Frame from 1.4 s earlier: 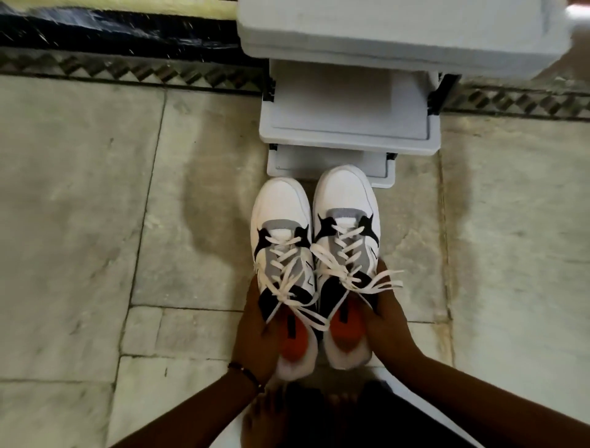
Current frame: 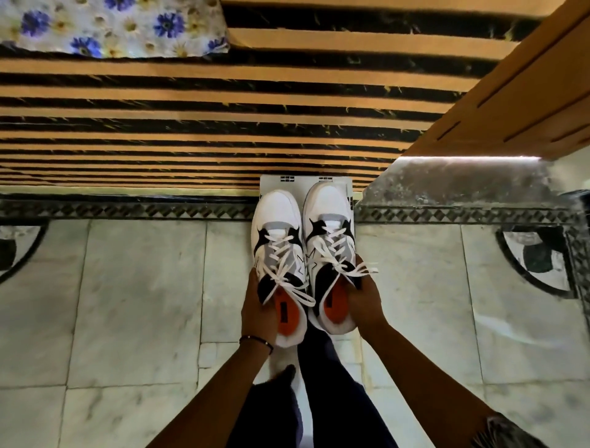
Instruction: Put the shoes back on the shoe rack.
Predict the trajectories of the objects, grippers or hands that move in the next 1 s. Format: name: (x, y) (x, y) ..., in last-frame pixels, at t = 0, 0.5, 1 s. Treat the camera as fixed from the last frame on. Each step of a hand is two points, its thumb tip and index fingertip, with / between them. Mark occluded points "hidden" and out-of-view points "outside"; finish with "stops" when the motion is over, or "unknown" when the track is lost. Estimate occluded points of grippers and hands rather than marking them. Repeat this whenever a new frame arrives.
white sneaker with orange insole: (279, 265) (289, 219) (288, 215)
white sneaker with orange insole: (330, 255) (330, 215) (325, 214)
left hand: (273, 286)/(264, 267) (283, 236)/(274, 220) (283, 233)/(275, 213)
right hand: (339, 277)/(342, 261) (333, 233)/(335, 223) (330, 228)/(332, 218)

